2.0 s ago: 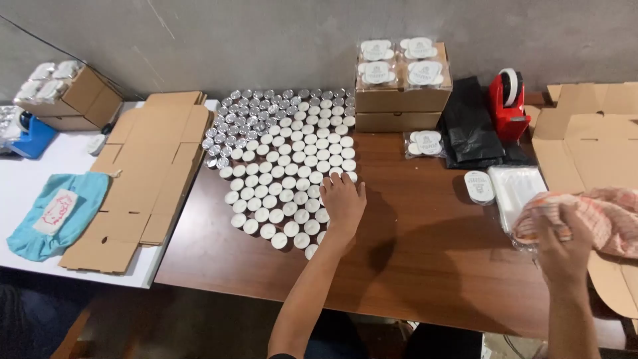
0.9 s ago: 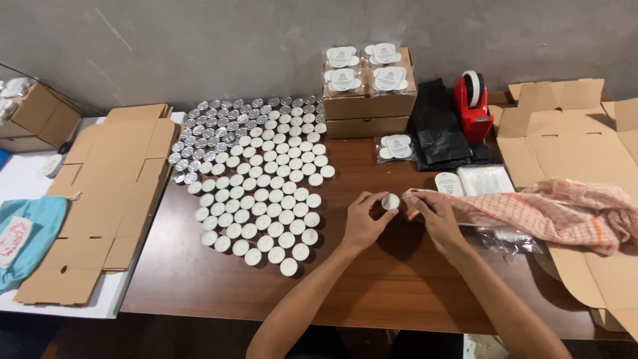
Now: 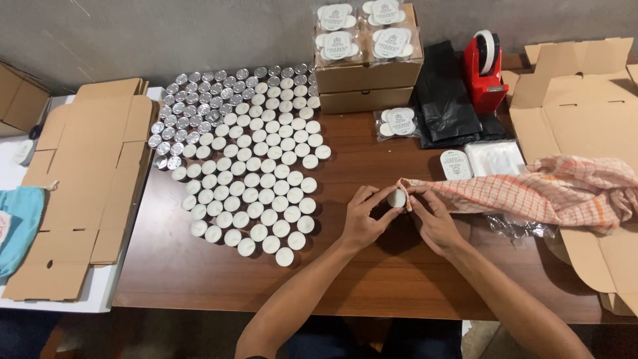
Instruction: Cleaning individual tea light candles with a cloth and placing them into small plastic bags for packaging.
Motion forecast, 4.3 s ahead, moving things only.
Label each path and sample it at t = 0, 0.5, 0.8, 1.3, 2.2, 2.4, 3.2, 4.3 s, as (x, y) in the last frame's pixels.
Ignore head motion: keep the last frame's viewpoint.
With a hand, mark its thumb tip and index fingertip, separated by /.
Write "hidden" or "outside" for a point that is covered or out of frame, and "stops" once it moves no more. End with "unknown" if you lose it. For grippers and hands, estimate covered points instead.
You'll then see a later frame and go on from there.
right hand: (412, 197)/(405, 189) (414, 199)/(403, 185) (411, 202)/(402, 183) (409, 202)/(400, 184) (406, 195)/(399, 177) (406, 197)/(403, 190) (407, 201)/(398, 182) (409, 199)/(402, 185)

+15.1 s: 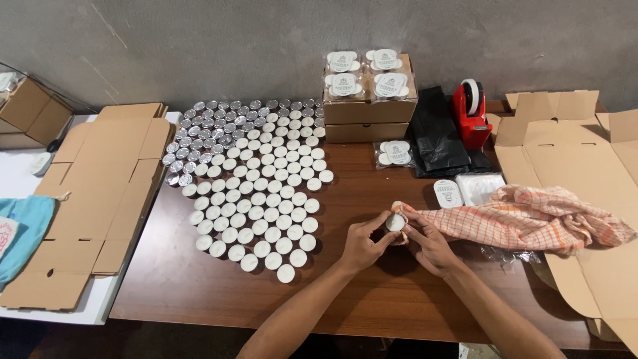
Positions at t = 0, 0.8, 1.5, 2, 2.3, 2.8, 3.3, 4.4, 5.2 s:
white tea light candle: (396, 221) (387, 213) (392, 197) stops
white tea light candle: (326, 177) (326, 177) (326, 177) (326, 177) (338, 182) (398, 216) (403, 223) stops
left hand: (399, 232)/(391, 210) (394, 224)/(382, 206) (399, 205)/(383, 187) (337, 182)/(320, 179) (345, 188)/(334, 181) (400, 227)/(396, 207) (402, 232)/(401, 215) stops
right hand: (405, 225)/(400, 214) (410, 214)/(409, 212) (431, 206)/(430, 202) (421, 208)/(422, 203) (423, 209)/(421, 202) (408, 221)/(402, 205) (414, 224)/(409, 216) stops

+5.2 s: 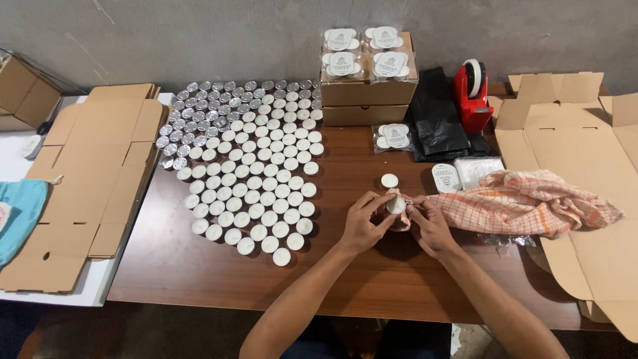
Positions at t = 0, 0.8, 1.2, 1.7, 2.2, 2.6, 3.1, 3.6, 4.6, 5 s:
white tea light candle: (396, 204) (393, 203) (395, 205) (393, 203) (393, 203) (391, 203) (395, 203) (394, 203) (381, 186) (385, 176)
left hand: (396, 213)/(395, 196) (394, 212)/(392, 193) (396, 213)/(394, 196) (395, 212)/(393, 194) (395, 211)/(393, 192) (393, 211)/(391, 193) (396, 212)/(393, 194) (396, 211)/(393, 193) (372, 198)/(377, 181) (390, 183)/(377, 165)
right hand: (410, 208)/(407, 203) (402, 207)/(398, 196) (401, 210)/(396, 193) (401, 207)/(401, 201) (401, 208)/(399, 193) (402, 208)/(402, 204) (402, 210)/(398, 193) (407, 208)/(408, 205) (405, 202)/(409, 198) (406, 201)/(408, 198)

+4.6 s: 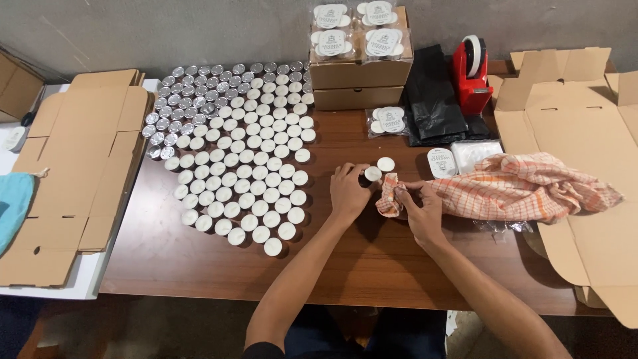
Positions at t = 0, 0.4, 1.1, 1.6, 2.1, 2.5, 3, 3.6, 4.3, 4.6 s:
white tea light candle: (302, 156) (302, 156) (303, 154) (381, 181) (387, 191) (386, 191) (386, 191) (393, 198) (392, 195) (388, 194)
left hand: (365, 186)/(369, 168) (383, 169)/(370, 152) (311, 158)/(295, 160) (383, 193)/(377, 175) (388, 203)/(386, 184) (386, 199)/(382, 183) (386, 199)/(381, 181) (396, 206)/(388, 188) (393, 204)/(387, 184) (389, 202)/(385, 183)
right hand: (398, 189)/(402, 185) (398, 189)/(401, 185) (393, 193)/(395, 187) (397, 189)/(394, 177) (403, 192)/(399, 189) (397, 195)/(396, 187) (395, 200)/(393, 182) (407, 203)/(399, 183) (406, 199)/(401, 186) (400, 200)/(401, 195)

